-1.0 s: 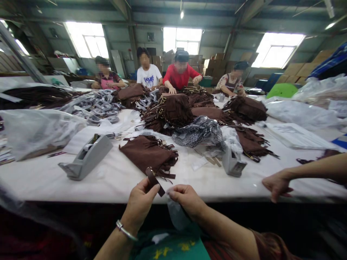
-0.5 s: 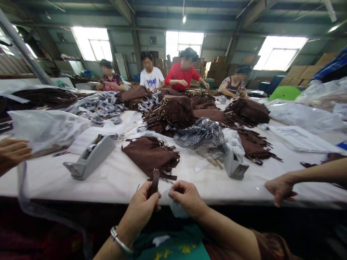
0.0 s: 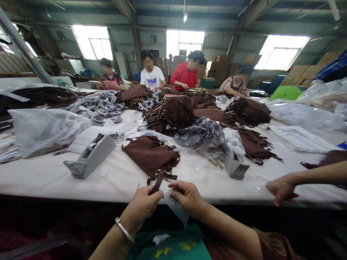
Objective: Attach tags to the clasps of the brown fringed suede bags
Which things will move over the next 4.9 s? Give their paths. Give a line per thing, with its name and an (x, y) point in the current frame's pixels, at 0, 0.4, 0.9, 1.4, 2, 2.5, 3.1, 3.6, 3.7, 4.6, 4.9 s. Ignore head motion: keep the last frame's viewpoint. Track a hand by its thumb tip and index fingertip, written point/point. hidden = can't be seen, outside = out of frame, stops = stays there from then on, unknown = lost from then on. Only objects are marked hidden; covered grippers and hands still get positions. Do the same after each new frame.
long clear plastic sleeve: (177, 207) (174, 205) (170, 197) (169, 196) (171, 196) (171, 196) (175, 203) (177, 203) (177, 203) (183, 214) (181, 216)
left hand: (164, 191)/(160, 197) (165, 194)/(162, 199) (163, 189)/(160, 194) (165, 187)/(162, 192) (166, 189)/(163, 194) (165, 188)/(162, 192) (162, 181)/(165, 185) (166, 187)/(164, 194) (167, 190)/(166, 194) (169, 188)/(166, 194) (164, 188)/(161, 195)
right hand: (172, 195)/(167, 190) (172, 195)/(165, 189) (167, 206)/(169, 184) (172, 192)/(173, 194) (175, 189)/(174, 188) (170, 208)/(167, 182) (173, 208)/(169, 203) (172, 208)/(167, 202) (171, 208)/(166, 201) (169, 191)/(170, 201) (174, 196)/(171, 193)

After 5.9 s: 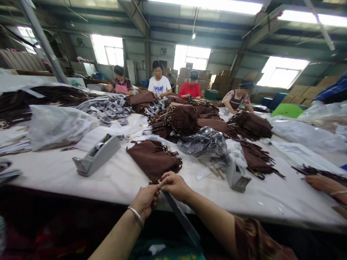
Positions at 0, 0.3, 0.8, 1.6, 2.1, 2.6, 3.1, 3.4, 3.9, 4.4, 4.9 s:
long clear plastic sleeve: (179, 215) (176, 217) (176, 219) (165, 218) (163, 214) (167, 208) (163, 205) (162, 203) (162, 206) (162, 203) (155, 215)
left hand: (163, 183)/(158, 188) (160, 188)/(159, 189) (164, 192)/(163, 196) (161, 186)/(161, 188) (158, 180)/(159, 184) (161, 180)/(160, 183) (164, 177)/(161, 180) (161, 178)/(161, 180) (163, 193)/(158, 194) (167, 205)/(163, 212) (159, 207)/(159, 209)
right hand: (161, 189)/(160, 187) (160, 187)/(159, 187) (161, 187)/(160, 187) (165, 187)/(163, 186) (165, 180)/(162, 181) (164, 180)/(163, 178) (165, 178)/(162, 173) (164, 178)/(160, 177) (166, 178)/(161, 178) (165, 178)/(160, 178) (167, 196)/(159, 192)

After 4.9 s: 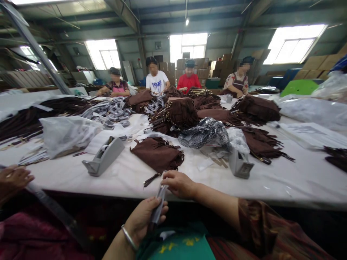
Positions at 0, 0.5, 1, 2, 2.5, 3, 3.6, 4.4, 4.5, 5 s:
long clear plastic sleeve: (158, 206) (153, 214) (157, 198) hidden hidden (162, 189) (161, 193) (157, 194) (157, 194) (155, 208)
right hand: (169, 188)/(160, 185) (161, 196)/(159, 194) (160, 195)/(158, 193) (211, 168)/(208, 163) (248, 158)/(247, 161) (250, 175)/(250, 179) (161, 192)/(165, 198) (163, 195)/(161, 198) (162, 194)/(160, 196) (156, 190)/(157, 190)

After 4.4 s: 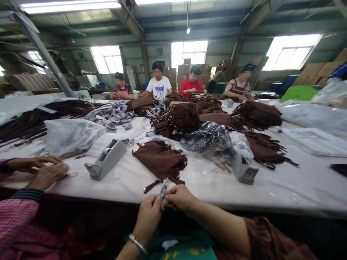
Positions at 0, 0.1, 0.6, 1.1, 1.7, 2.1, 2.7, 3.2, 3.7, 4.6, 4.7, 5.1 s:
brown fringed suede bag with strap: (160, 160) (161, 160) (161, 160) (161, 159) (162, 161) (157, 155) stops
long clear plastic sleeve: (162, 199) (162, 199) (159, 213) (161, 206) (177, 199) stops
small clear plastic sleeve: hidden hidden hidden hidden hidden hidden (205, 170) (205, 167) (180, 176) (175, 190) (176, 191) (176, 195)
left hand: (163, 195)/(162, 207) (163, 194)/(163, 204) (161, 198)/(163, 204) (164, 201)/(164, 209) (161, 190)/(158, 188) (164, 181)/(161, 184) (165, 179)/(164, 177) (166, 177)/(167, 176) (165, 171)/(168, 177) (171, 176)/(166, 179) (172, 176)/(167, 179) (163, 180)/(166, 181)
right hand: (167, 200)/(165, 203) (166, 199)/(164, 201) (161, 195)/(160, 195) (165, 197)/(158, 198) (183, 195)/(180, 192) (169, 166)/(170, 163) (211, 171)/(209, 173) (209, 166)/(210, 168) (179, 170)/(181, 175) (171, 182)/(173, 186) (171, 182)/(173, 186) (173, 187)/(175, 191)

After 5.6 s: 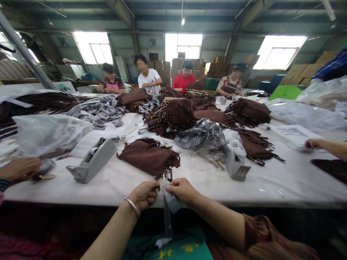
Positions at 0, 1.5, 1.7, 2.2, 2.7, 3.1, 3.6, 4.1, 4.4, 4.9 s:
small clear plastic sleeve: (171, 199) (169, 196) (170, 197) (169, 197) (168, 201) (168, 198) (168, 196) (166, 196) (168, 198) (165, 192)
left hand: (160, 184)/(156, 185) (163, 183)/(158, 188) (161, 180)/(157, 184) (161, 179)/(157, 184) (163, 181)/(158, 186) (163, 182)/(159, 188) (162, 188)/(157, 195) (155, 184)/(155, 185) (158, 183)/(157, 182) (159, 177)/(156, 182)
right hand: (167, 190)/(170, 193) (167, 195)/(167, 198) (168, 193)/(169, 196) (165, 195)/(167, 197) (165, 194)/(167, 198) (163, 188)/(167, 194) (160, 184)/(166, 189) (160, 187)/(164, 190) (163, 187)/(167, 191) (163, 185)/(166, 187)

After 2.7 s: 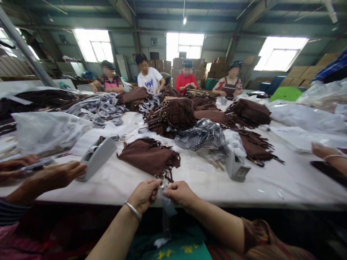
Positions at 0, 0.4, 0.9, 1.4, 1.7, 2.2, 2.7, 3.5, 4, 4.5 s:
long clear plastic sleeve: (166, 219) (166, 219) (166, 219) (166, 219) (166, 219) (166, 219) (166, 219) (147, 216) (149, 219) (148, 213)
small clear plastic sleeve: (168, 200) (168, 198) (168, 196) (165, 196) (168, 197) (165, 191) (164, 188) (162, 189) (157, 186) (151, 185)
left hand: (163, 181)/(158, 185) (163, 182)/(159, 188) (161, 187)/(156, 194) (155, 183)/(155, 184) (158, 182)/(157, 181) (158, 177)/(156, 181) (159, 177)/(155, 182) (156, 176)/(155, 183) (161, 182)/(159, 189) (153, 184)/(151, 186)
right hand: (164, 193)/(167, 197) (162, 187)/(166, 193) (160, 184)/(166, 189) (160, 187)/(163, 189) (163, 187)/(166, 190) (163, 184)/(165, 187) (160, 179)/(163, 182) (156, 180)/(156, 180) (153, 177)/(156, 179) (154, 182)/(151, 182)

